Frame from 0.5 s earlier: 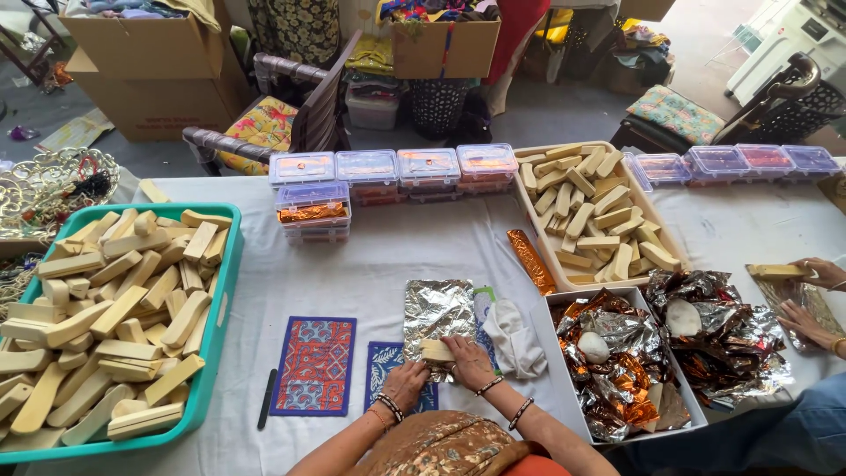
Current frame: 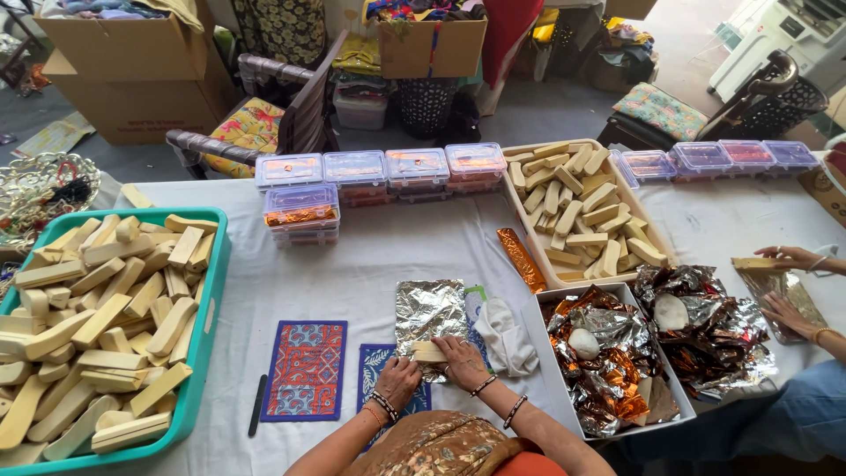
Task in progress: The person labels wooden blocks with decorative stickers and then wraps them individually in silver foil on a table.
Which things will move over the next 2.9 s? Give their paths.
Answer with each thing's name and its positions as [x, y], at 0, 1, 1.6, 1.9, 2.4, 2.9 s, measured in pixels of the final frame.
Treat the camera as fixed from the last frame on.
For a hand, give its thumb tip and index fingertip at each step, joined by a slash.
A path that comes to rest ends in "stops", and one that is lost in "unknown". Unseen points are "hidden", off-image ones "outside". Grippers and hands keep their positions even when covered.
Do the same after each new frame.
left hand: [416, 377]/[416, 375] [422, 366]/[425, 358] [420, 360]/[428, 350] [420, 350]/[425, 341] [424, 336]/[422, 329] [428, 348]/[436, 332]
right hand: [441, 364]/[433, 337] [438, 366]/[434, 336] [450, 372]/[439, 340] [448, 354]/[442, 336] [444, 339]/[444, 339] [444, 331]/[444, 331]

